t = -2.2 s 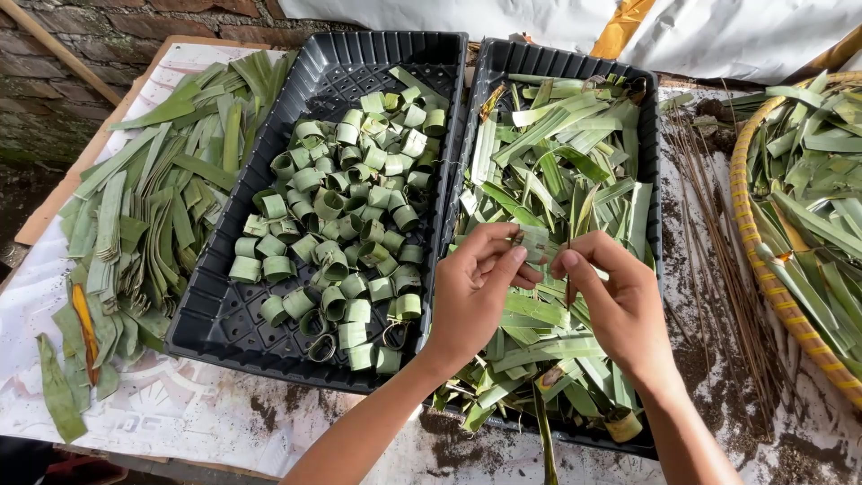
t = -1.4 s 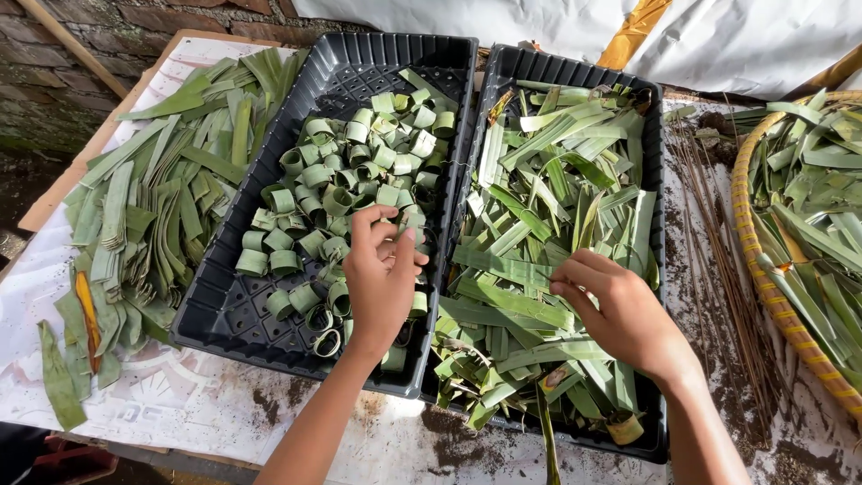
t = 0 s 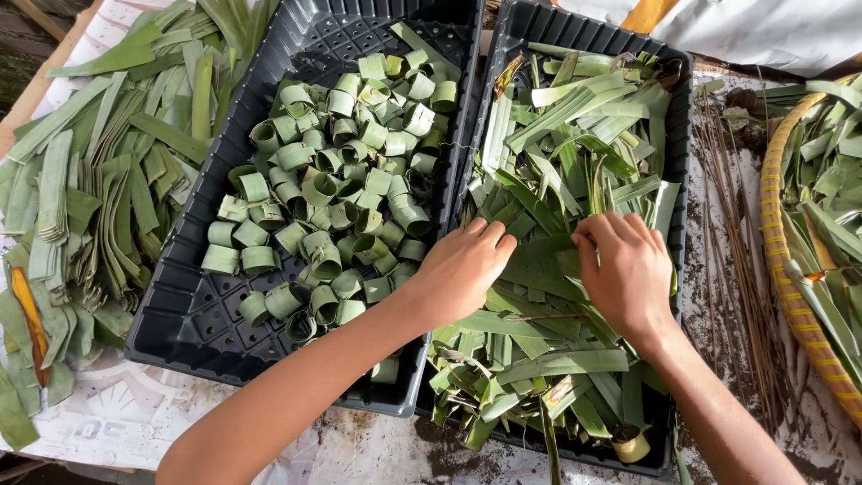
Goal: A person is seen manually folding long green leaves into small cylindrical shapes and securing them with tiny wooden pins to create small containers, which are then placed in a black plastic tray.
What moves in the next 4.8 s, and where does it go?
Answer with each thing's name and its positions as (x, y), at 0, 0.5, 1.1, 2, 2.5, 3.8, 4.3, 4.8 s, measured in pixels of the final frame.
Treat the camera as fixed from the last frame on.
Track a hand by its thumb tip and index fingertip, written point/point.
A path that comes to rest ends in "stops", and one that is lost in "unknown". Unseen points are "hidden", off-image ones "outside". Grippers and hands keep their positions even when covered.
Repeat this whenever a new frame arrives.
green leaf strip for a ring: (545, 260) (591, 248) (616, 331) (629, 351) (612, 317) (573, 303) (563, 300) (616, 311)
left hand: (479, 268)/(496, 255) (495, 300)/(511, 273) (550, 283)/(554, 239) (599, 310)/(601, 310) (571, 277)/(594, 251) (554, 257)/(574, 237) (543, 261)/(572, 232) (586, 277)/(596, 269)
right hand: (579, 239)/(585, 238) (626, 221)/(637, 220) (636, 258)/(639, 244) (661, 263)/(664, 251) (631, 270)/(587, 260) (577, 276)/(562, 266) (562, 283)/(570, 278) (600, 268)/(611, 282)

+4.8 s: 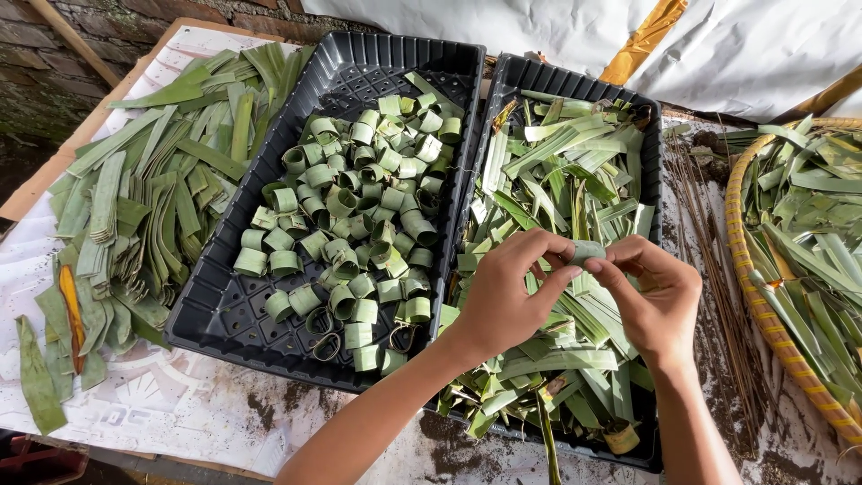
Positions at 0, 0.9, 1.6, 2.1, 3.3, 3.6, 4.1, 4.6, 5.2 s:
green leaf strip for a ring: (585, 252) (530, 224) (550, 239) (554, 243) (564, 258) (572, 265) (555, 244) (556, 261) (554, 265)
left hand: (571, 265)/(579, 257) (522, 230)/(526, 223) (539, 240)/(549, 237) (543, 247)/(553, 251) (556, 271)/(562, 274) (562, 278)/(572, 288) (547, 250)/(550, 260) (549, 274)/(559, 289) (541, 274)/(552, 283)
right hand: (583, 258)/(592, 271) (540, 346)/(527, 323) (576, 262)/(560, 263) (579, 267)/(562, 275) (582, 274)/(570, 292) (583, 273)/(575, 301) (592, 259)/(575, 276) (573, 279)/(560, 296) (576, 279)/(563, 298)

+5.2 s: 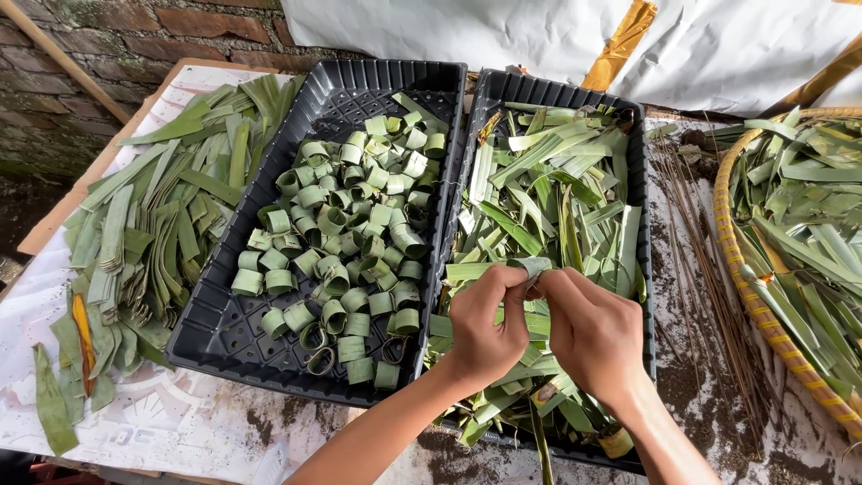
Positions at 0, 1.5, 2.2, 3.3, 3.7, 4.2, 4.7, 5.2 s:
green leaf strip for a ring: (531, 268) (534, 265) (533, 266) (539, 267) (541, 279) (548, 303) (543, 270) (540, 270)
thin brown wooden stick: hidden (547, 272) hidden hidden hidden hidden (568, 276) (568, 281)
left hand: (518, 278)/(529, 286) (515, 256)/(528, 277) (507, 262)/(530, 271) (544, 279)/(533, 284) (540, 294)/(539, 299) (544, 320)/(547, 314) (524, 284)/(534, 304) (542, 286)/(544, 288)
right hand: (553, 281)/(541, 300) (557, 267)/(545, 281) (547, 270)/(544, 280) (561, 290)/(554, 295) (560, 300)/(557, 310) (567, 328)/(566, 333) (567, 281)/(565, 300) (582, 272)/(574, 278)

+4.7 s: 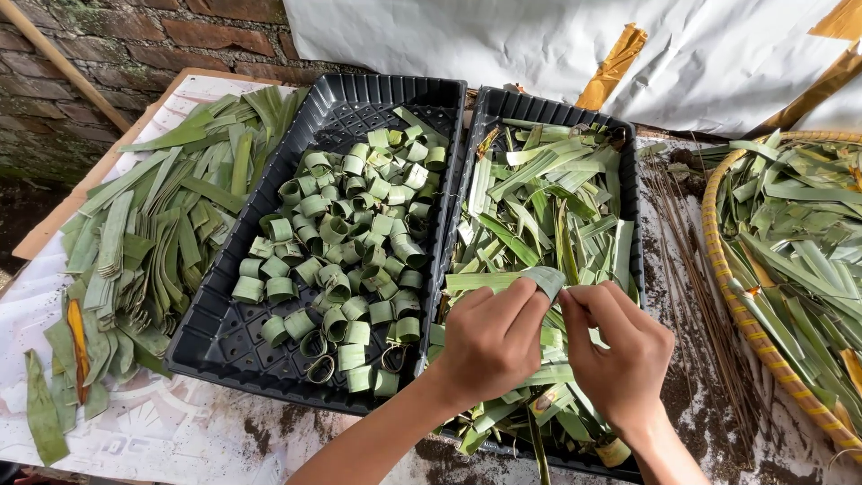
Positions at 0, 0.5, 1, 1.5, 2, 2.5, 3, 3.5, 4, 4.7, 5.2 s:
green leaf strip for a ring: (544, 282) (541, 281) (526, 260) (516, 284) (376, 266) (354, 271) hidden hidden hidden hidden hidden
green leaf strip for a ring: hidden hidden hidden hidden hidden hidden hidden (562, 301) (587, 261) (573, 275) (558, 261)
thin brown wooden stick: (567, 287) (567, 292) (535, 320) hidden hidden hidden hidden hidden hidden hidden hidden
left hand: (526, 295)/(536, 314) (544, 296)/(545, 299) (532, 271)/(525, 275) (507, 295)/(503, 288) (359, 276)/(361, 264) (324, 263)/(312, 229) (479, 289)/(485, 267) (528, 325)/(534, 302) (545, 303)/(545, 292) (522, 300)/(515, 293) (550, 287)/(560, 275)
right hand: (566, 293)/(564, 310) (580, 283)/(572, 289) (548, 306)/(544, 307) (527, 301)/(526, 305) (394, 267)/(388, 273) (382, 266)/(360, 252) (543, 286)/(532, 277) (571, 321)/(579, 290) (582, 280)/(597, 287) (591, 277)/(597, 253) (570, 268)/(568, 259)

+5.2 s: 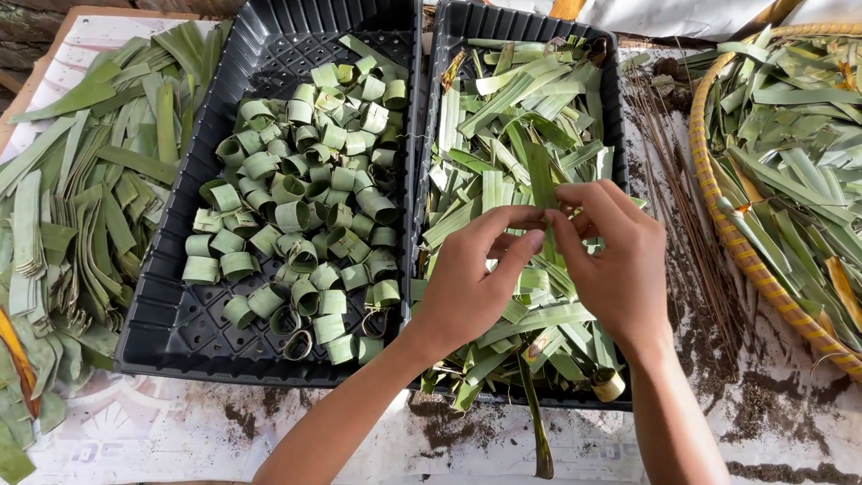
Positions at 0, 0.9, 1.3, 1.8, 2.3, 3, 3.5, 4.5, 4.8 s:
green leaf strip for a ring: (543, 202) (500, 227) (510, 245) (534, 230) (535, 222) (548, 223) (534, 215) (524, 200) (523, 203)
bright green leaf piece: (585, 209) (605, 198) stops
left hand: (536, 234)/(546, 218) (482, 208)/(478, 226) (513, 228)/(512, 217) (535, 240)/(543, 241) (534, 222)/(537, 223) (518, 209)/(546, 200) (511, 213)/(535, 195) (517, 203)/(516, 204) (514, 206)/(515, 208)
right hand: (556, 208)/(554, 199) (515, 229)/(518, 185) (523, 202)/(528, 191) (569, 195)/(560, 202) (576, 208)/(550, 213) (562, 232)/(555, 225) (534, 230)/(543, 218) (554, 215)/(546, 234) (529, 258)/(537, 250)

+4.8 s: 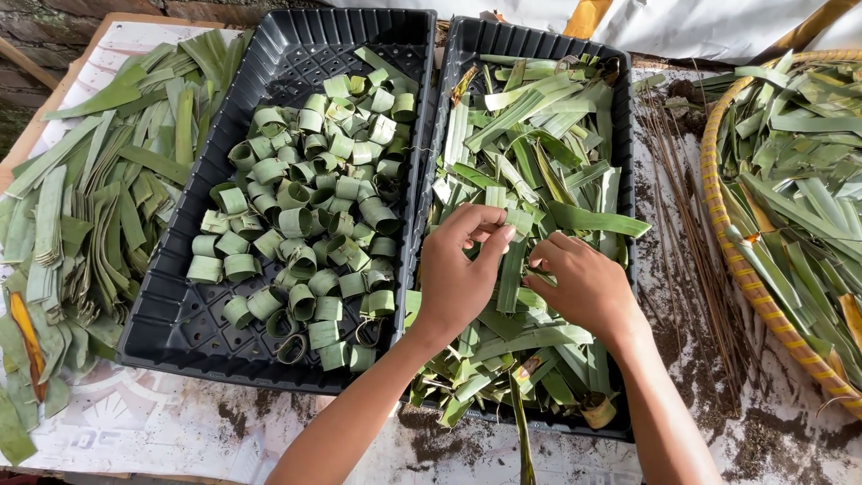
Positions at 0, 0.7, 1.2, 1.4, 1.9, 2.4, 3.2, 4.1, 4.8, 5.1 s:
green leaf strip for a ring: (519, 222) (505, 208) (530, 229) (534, 233) (530, 231) (529, 240) (533, 238) (539, 244) (543, 241) (537, 234)
thin brown wooden stick: hidden hidden (552, 262) (533, 264) (542, 253) (545, 257) (550, 248) hidden hidden (550, 250)
narrow pale green leaf strip: (510, 276) (544, 243) (551, 309) (554, 338) stops
left hand: (510, 225)/(511, 227) (500, 218)/(503, 213) (524, 243)/(525, 237) (524, 244)/(525, 237) (524, 236)/(529, 245) (532, 266)/(532, 262) (520, 234)/(533, 234) (523, 238)/(537, 244) (533, 248)/(544, 257) (538, 243)/(536, 248)
right hand: (526, 276)/(536, 268) (588, 249)/(577, 243) (566, 272)/(553, 268) (541, 275)/(543, 281) (561, 261)/(540, 269) (559, 272)/(546, 288) (564, 259)/(562, 275) (562, 258)/(556, 278) (565, 249)/(561, 276) (569, 264)/(557, 254)

